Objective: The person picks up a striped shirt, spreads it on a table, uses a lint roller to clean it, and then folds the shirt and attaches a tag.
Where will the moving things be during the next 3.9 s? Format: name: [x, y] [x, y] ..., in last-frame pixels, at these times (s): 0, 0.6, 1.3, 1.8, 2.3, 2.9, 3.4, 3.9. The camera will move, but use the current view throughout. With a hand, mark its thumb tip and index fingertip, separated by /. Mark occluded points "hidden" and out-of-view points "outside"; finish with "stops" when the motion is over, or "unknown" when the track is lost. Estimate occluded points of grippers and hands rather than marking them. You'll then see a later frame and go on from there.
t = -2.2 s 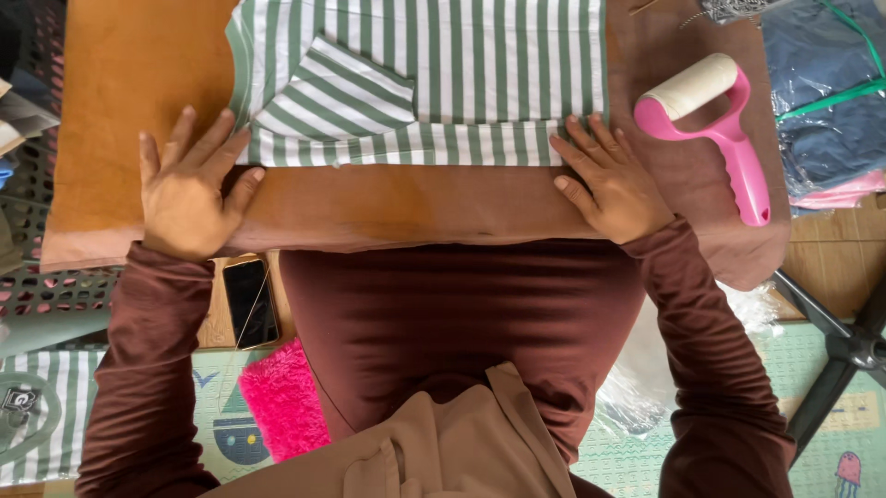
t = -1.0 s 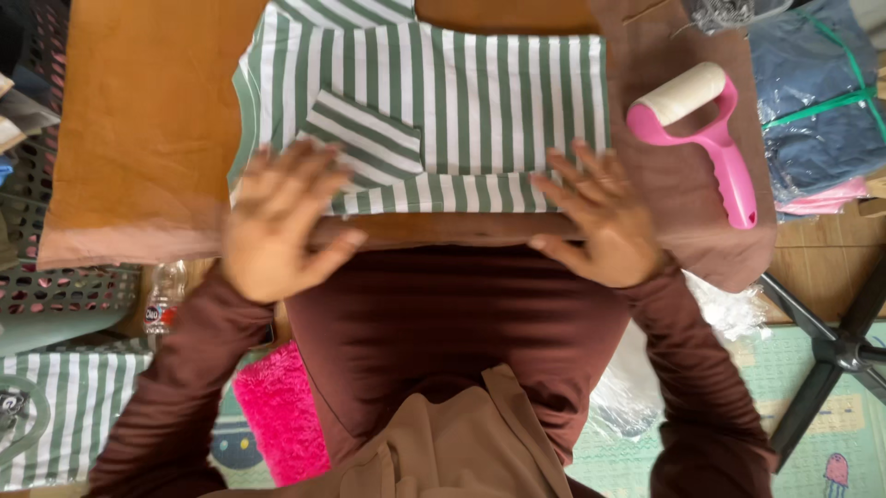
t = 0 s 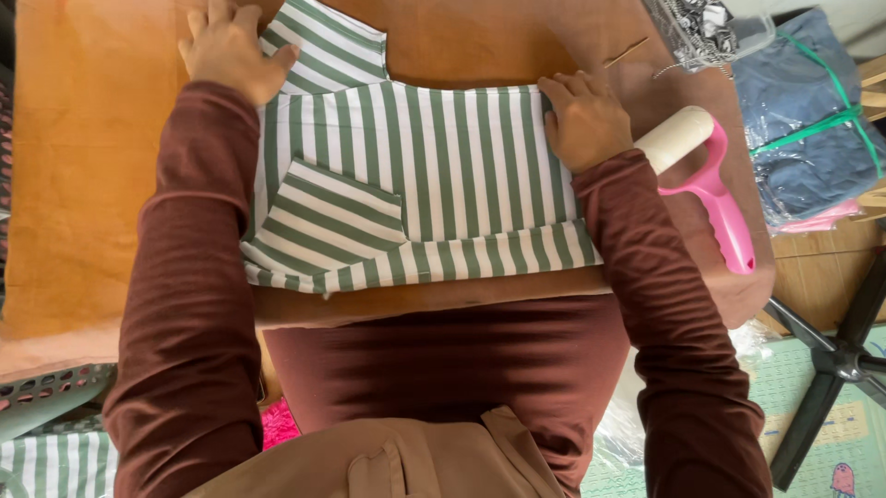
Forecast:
green and white striped shirt: [413, 180] [408, 182] [398, 206] stops
pink lint roller: [703, 177] [703, 177] [703, 177] [703, 177] [696, 166] [217, 167] [493, 143] [611, 206]
left hand: [295, 49]/[263, 17] [273, 33]/[265, 41] [267, 178]/[265, 140] [271, 196]/[231, 127] [257, 272]/[224, 204] [136, 292]/[45, 228] [361, 218]/[339, 141] [377, 204]/[344, 132]
right hand: [557, 110]/[545, 81] [552, 97]/[553, 89] [545, 167]/[534, 133] [573, 191]/[594, 137] [692, 189]/[728, 171] [263, 183]/[237, 150] [517, 170]/[520, 133] [633, 246]/[647, 206]

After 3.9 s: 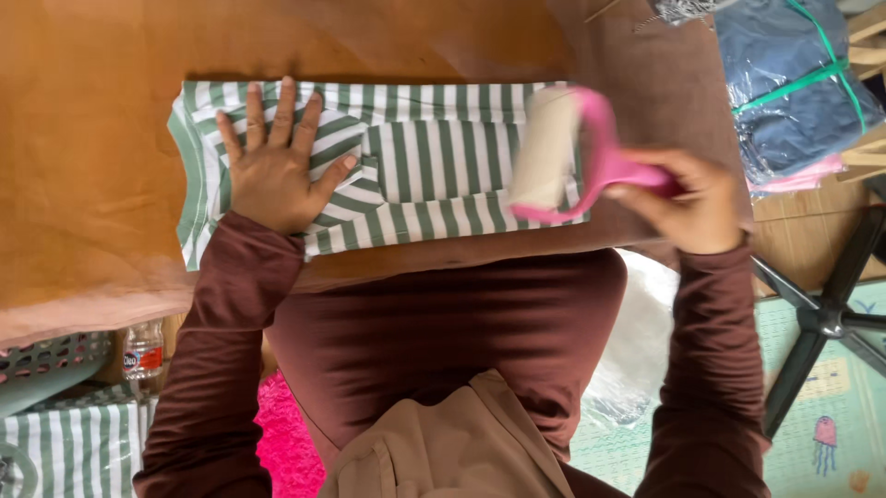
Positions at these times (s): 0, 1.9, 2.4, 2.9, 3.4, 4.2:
green and white striped shirt: [381, 163] [410, 85] [403, 84] [413, 85] [415, 84] [464, 197]
pink lint roller: [584, 160] [685, 114] stops
left hand: [352, 166]/[317, 96] [417, 40]/outside [477, 178]/[506, 167] [479, 178]/[516, 155] [539, 170]/[545, 175] [493, 287]/[520, 271]
right hand: [606, 199]/[618, 158] [580, 93]/[582, 60] [582, 89]/[580, 62] [584, 86]/[578, 64] [588, 86]/[580, 64] [638, 202]/[631, 180]

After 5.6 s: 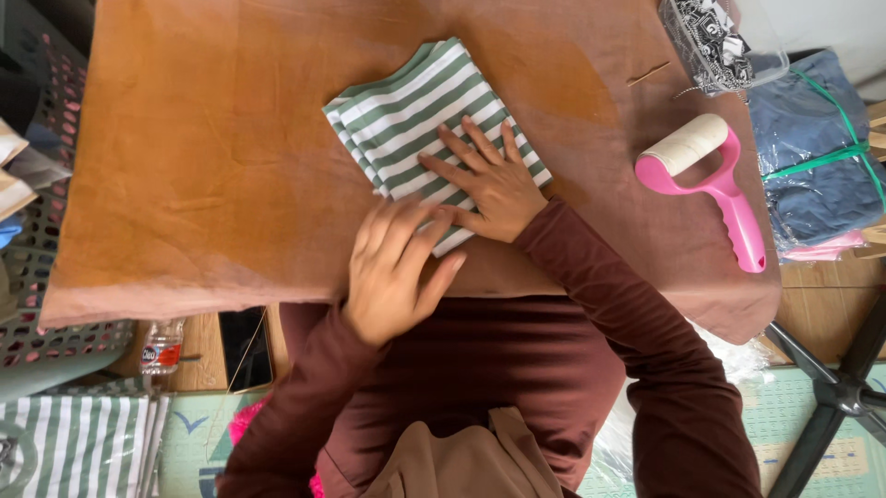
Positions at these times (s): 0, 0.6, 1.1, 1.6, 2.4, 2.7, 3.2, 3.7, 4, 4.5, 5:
green and white striped shirt: [432, 138] [432, 138] [432, 138] [432, 138] [432, 138] [432, 138] [448, 158] [439, 158] [489, 75] [429, 150] [429, 150]
pink lint roller: [706, 177] [706, 177] [544, 192] [432, 106] [546, 187] [671, 186] [679, 173] [679, 173] [679, 173] [679, 173] [627, 172]
left hand: [464, 251]/[449, 210] [469, 300]/[451, 247] [462, 294]/[443, 255] [453, 296]/[442, 257] [452, 289]/[447, 252] [470, 267]/[461, 228] [472, 104]/[493, 80] [451, 77]/[455, 67] [383, 63]/[387, 41] [374, 235]/[367, 208] [486, 293]/[474, 258]
right hand: [431, 217]/[426, 157] [642, 182]/[700, 137] [560, 232]/[582, 197] [442, 141]/[457, 116] [564, 218]/[579, 192] [673, 224]/[689, 211] [540, 187]/[554, 151] [524, 164]/[532, 157] [595, 94]/[608, 84] [564, 236]/[570, 219] [625, 209]/[643, 201]

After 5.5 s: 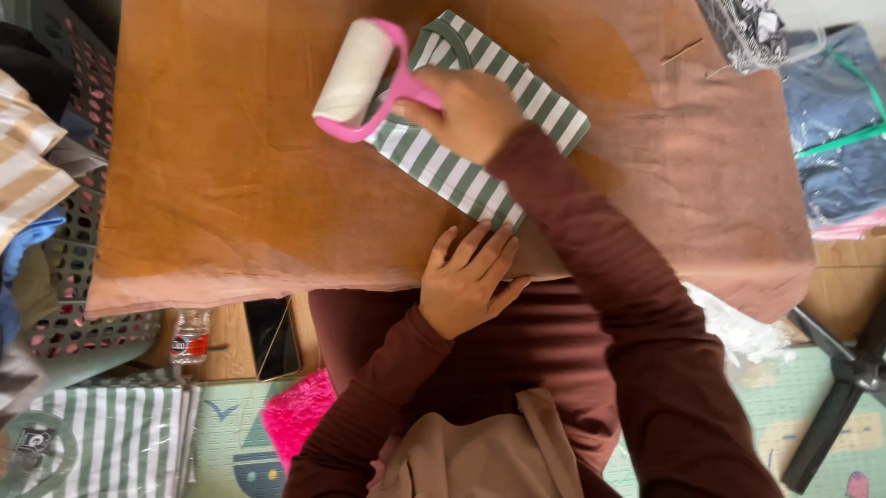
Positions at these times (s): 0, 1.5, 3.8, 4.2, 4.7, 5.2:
green and white striped shirt: [457, 159] [457, 159] [512, 188] [492, 187] stops
pink lint roller: [382, 86] [625, 154] [712, 165] stops
white hang tag with chain: hidden hidden [715, 39] [493, 132] [496, 151] [495, 153]
left hand: [530, 272]/[514, 242] [545, 255]/[532, 226] [474, 87]/[468, 62] [447, 116]/[441, 99] [446, 98]/[455, 87] [462, 101]/[462, 86]
right hand: [407, 106]/[411, 97] [629, 178]/[641, 165] [762, 26]/[771, 57] [503, 137]/[481, 132] [472, 123]/[476, 101] [471, 117]/[480, 108]

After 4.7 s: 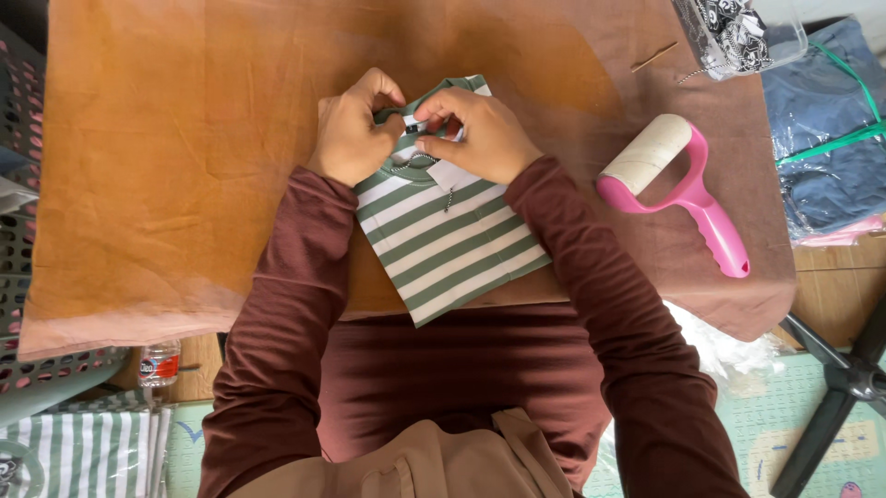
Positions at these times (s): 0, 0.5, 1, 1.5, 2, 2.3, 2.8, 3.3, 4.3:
left hand: [389, 119]/[397, 107] [409, 121]/[407, 105] [410, 121]/[407, 104] [412, 121]/[407, 107] [412, 127]/[408, 108] [404, 125]/[406, 106] [409, 124]/[405, 107] stops
right hand: [419, 145]/[421, 121] [417, 139]/[425, 129] [417, 136]/[422, 127] [416, 133]/[425, 126] [420, 135]/[424, 125] [400, 170]/[407, 166] [435, 126]/[436, 130] [430, 126]/[431, 125] [430, 121]/[429, 124]

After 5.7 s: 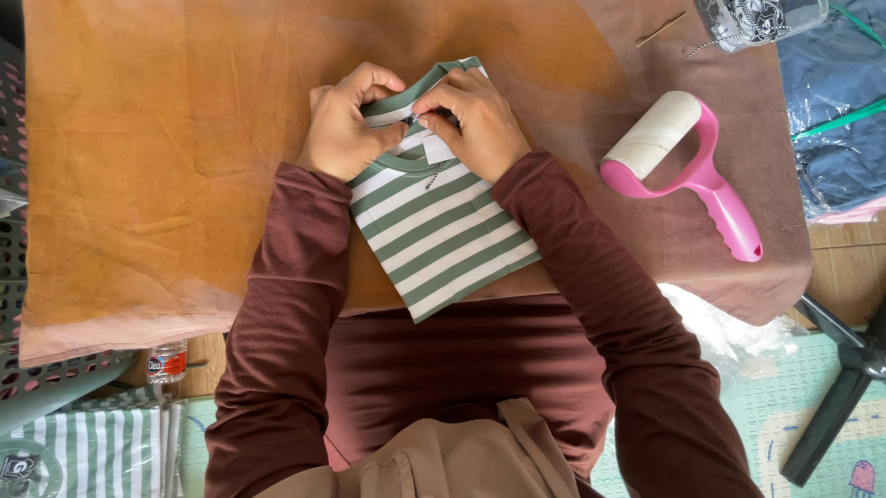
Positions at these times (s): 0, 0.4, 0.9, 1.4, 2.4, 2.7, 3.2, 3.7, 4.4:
left hand: [403, 131]/[401, 96] [406, 134]/[404, 99] [399, 111]/[396, 99] [397, 105]/[397, 98] [410, 113]/[401, 97] [405, 105]/[403, 102] stops
right hand: [424, 116]/[419, 113] [420, 112]/[419, 115] [422, 113]/[423, 116] [414, 129]/[421, 112] [414, 112]/[420, 108] [427, 100]/[423, 79] [425, 109]/[420, 106] [418, 109]/[418, 111] [424, 127]/[414, 98]

